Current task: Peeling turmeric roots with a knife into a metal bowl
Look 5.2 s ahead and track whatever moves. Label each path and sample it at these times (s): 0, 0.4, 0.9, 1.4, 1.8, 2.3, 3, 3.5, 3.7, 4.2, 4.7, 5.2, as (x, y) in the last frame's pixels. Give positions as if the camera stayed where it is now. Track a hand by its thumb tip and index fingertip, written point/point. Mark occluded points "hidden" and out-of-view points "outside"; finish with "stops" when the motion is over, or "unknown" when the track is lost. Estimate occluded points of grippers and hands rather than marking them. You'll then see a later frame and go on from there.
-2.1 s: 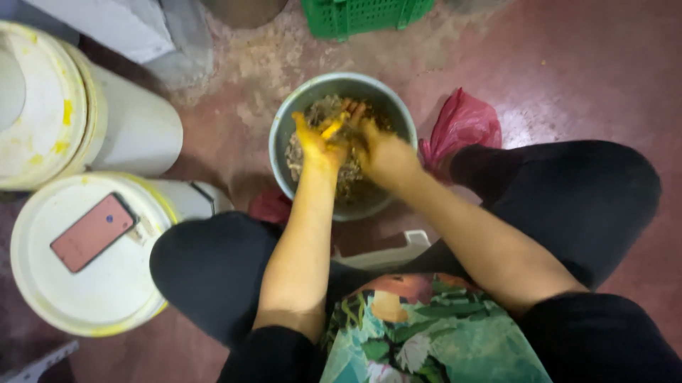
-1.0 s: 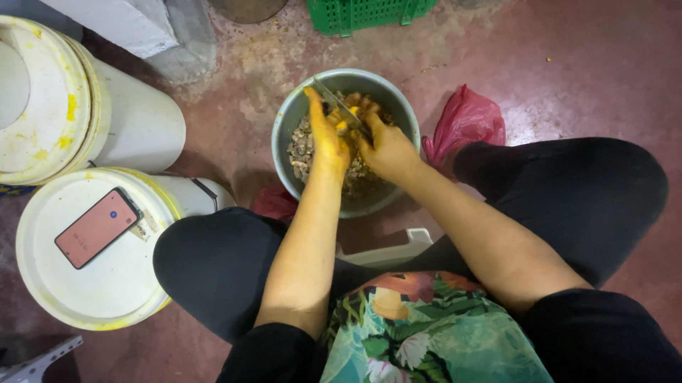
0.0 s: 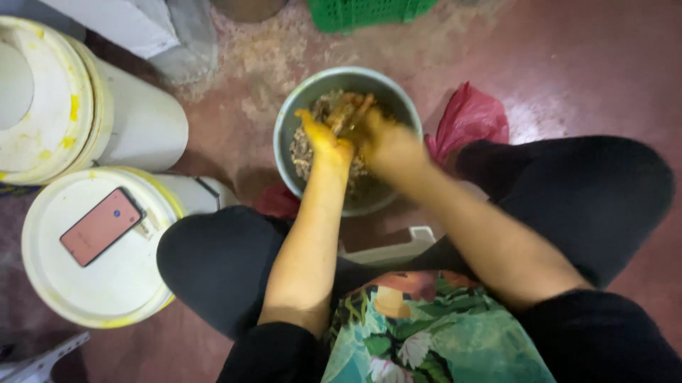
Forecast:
kitchen knife: (352, 126) (355, 122) (359, 113) (347, 133) (354, 125) (348, 132) (356, 112) (347, 142) (360, 114) (362, 107) (360, 104) (361, 115)
left hand: (303, 102)/(341, 95) (296, 101)/(348, 94) (298, 100)/(326, 101) (292, 102)/(346, 95) (294, 100)/(332, 100) (284, 92)/(338, 89) (308, 90)/(344, 95) (302, 100)/(342, 94) (302, 101)/(339, 96) (303, 95)/(339, 92) (317, 90)/(363, 87) (288, 109)/(342, 92)
right hand: (359, 145)/(367, 131) (365, 141)/(371, 125) (367, 143)/(372, 125) (358, 156)/(363, 134) (362, 143)/(369, 123) (353, 149)/(359, 131) (367, 137)/(372, 121) (358, 157)/(364, 138) (365, 150)/(372, 131) (360, 125)/(365, 115) (355, 115)/(362, 119) (365, 141)/(375, 128)

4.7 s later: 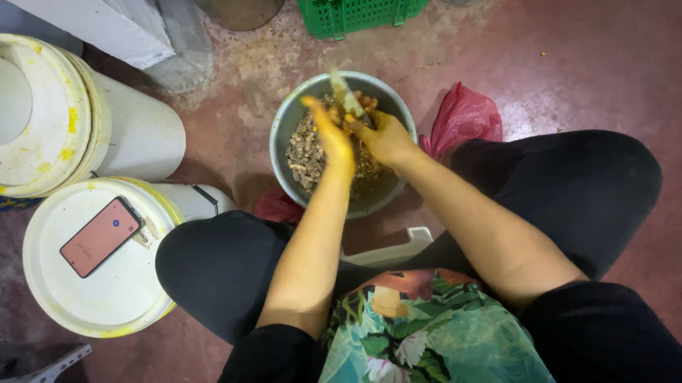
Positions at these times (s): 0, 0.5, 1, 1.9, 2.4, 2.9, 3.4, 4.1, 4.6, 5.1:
kitchen knife: (353, 105) (354, 115) (347, 133) (351, 124) (348, 109) (350, 129) (358, 117) (351, 127) (334, 132) (332, 129)
small yellow peeled turmeric piece: (343, 120) (328, 123) (328, 118) (328, 122) (339, 125) (335, 114) (332, 114) (334, 109) (330, 111) (328, 109)
left hand: (309, 93)/(356, 88) (283, 113)/(335, 94) (278, 109)/(334, 95) (278, 104)/(334, 98) (295, 90)/(335, 94) (291, 97)/(346, 89) (292, 101)/(338, 92) (289, 98)/(332, 93) (291, 103)/(343, 91) (296, 105)/(327, 102)
right hand: (348, 116)/(355, 120) (358, 141)/(368, 128) (352, 149)/(364, 138) (355, 141)/(366, 131) (360, 124)/(367, 110) (355, 137)/(366, 124) (356, 131)/(370, 121) (353, 138)/(365, 127) (349, 144)/(359, 129) (354, 149)/(361, 133)

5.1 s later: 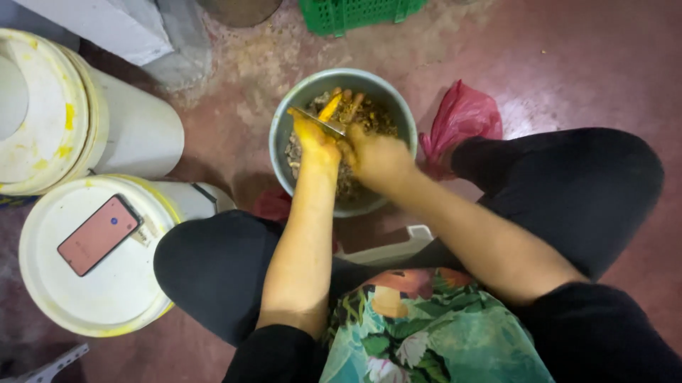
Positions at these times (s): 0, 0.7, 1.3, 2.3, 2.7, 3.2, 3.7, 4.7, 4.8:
kitchen knife: (334, 129) (349, 118) (340, 124) (334, 134) (351, 111) (337, 131) (333, 137) (342, 115) (337, 130)
small yellow peeled turmeric piece: (329, 109) (326, 106) (316, 106) (305, 109) (309, 104) (308, 109) (304, 116) (307, 103) (307, 102)
left hand: (297, 105)/(329, 102) (312, 93)/(327, 83) (264, 102)/(321, 81) (248, 106)/(309, 78) (292, 81)/(316, 75) (268, 96)/(307, 73) (266, 102)/(304, 81) (301, 92)/(305, 73) (304, 93)/(306, 77)
right hand: (355, 149)/(362, 133) (353, 132)/(366, 127) (348, 147)/(358, 133) (346, 151)/(356, 133) (356, 129)/(367, 126) (348, 145)/(363, 136) (349, 153)/(359, 142) (354, 141)/(361, 125) (354, 150)/(361, 134)

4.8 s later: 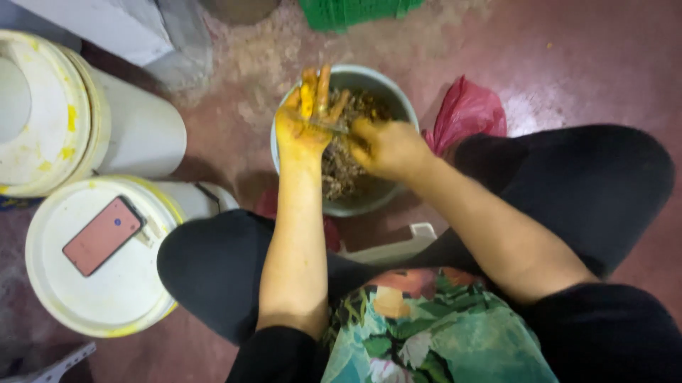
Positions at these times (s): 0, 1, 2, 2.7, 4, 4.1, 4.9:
kitchen knife: (337, 130) (360, 85) (332, 102) (329, 105) (316, 114) (318, 115) (321, 118)
small yellow peeled turmeric piece: (306, 101) (308, 95) (321, 94) (309, 96) (289, 108) (292, 110) (302, 124)
left hand: (303, 92)/(305, 76) (311, 95)/(318, 59) (326, 119)/(320, 70) (318, 119)/(304, 66) (314, 130)/(293, 70) (317, 132)/(296, 72) (315, 140)/(296, 77)
right hand: (354, 149)/(361, 133) (368, 109)/(374, 91) (340, 115)/(337, 99) (343, 118)/(332, 102) (343, 134)/(332, 112) (341, 131)/(330, 111) (348, 131)/(341, 114)

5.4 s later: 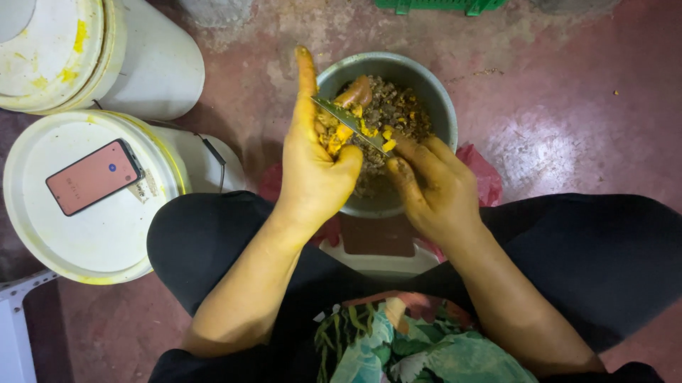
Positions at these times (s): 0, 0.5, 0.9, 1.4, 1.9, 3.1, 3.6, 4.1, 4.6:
kitchen knife: (370, 139) (390, 115) (391, 122) (375, 137) (391, 122) (401, 117) (373, 147) (387, 112) (414, 106)
small yellow peeled turmeric piece: (341, 135) (346, 118) (351, 117) (339, 132) (353, 116) (363, 123) (346, 122) (355, 125) (361, 116)
left hand: (348, 152)/(300, 55) (355, 140)/(348, 85) (365, 132)/(358, 89) (359, 140)/(365, 92) (363, 123)/(359, 93) (373, 144)/(360, 94) (366, 146)/(351, 85) (365, 148)/(357, 93) (356, 135)/(365, 101)
right hand: (395, 163)/(394, 139) (409, 144)/(398, 135) (410, 153)/(405, 137) (392, 158)/(394, 136) (406, 146)/(409, 125) (411, 135)/(411, 120) (395, 168)/(391, 149) (397, 136)/(392, 125) (427, 131)/(424, 113)

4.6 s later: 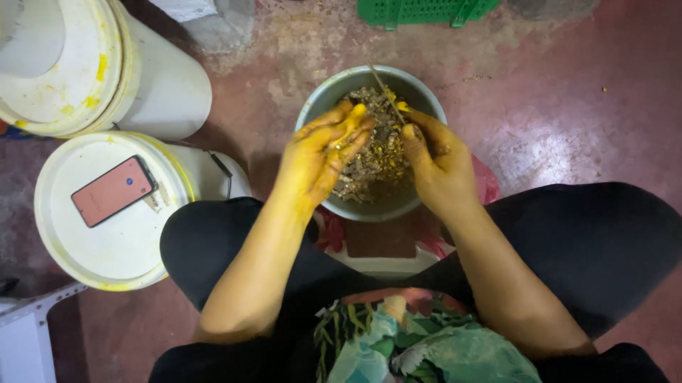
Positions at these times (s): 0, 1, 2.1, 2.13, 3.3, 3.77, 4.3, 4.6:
kitchen knife: (396, 110) (431, 108) (448, 94) (448, 93) (354, 265) (460, 115) (418, 64) (413, 87)
knobby unpeeled turmeric root cluster: hidden hidden hidden hidden (357, 139) (374, 135) (388, 140) (392, 143)
left hand: (347, 139)/(354, 109) (349, 87)/(346, 81) (368, 126)/(362, 118) (365, 122)/(358, 115) (356, 109)/(354, 95) (388, 117)/(376, 92) (397, 126)/(392, 125) (388, 140)/(385, 141)
right hand: (409, 131)/(406, 116) (449, 139)/(447, 118) (469, 125)/(456, 109) (467, 125)/(454, 111) (408, 249)/(339, 288) (432, 157)/(443, 141) (380, 96)/(390, 94) (378, 114)/(395, 98)

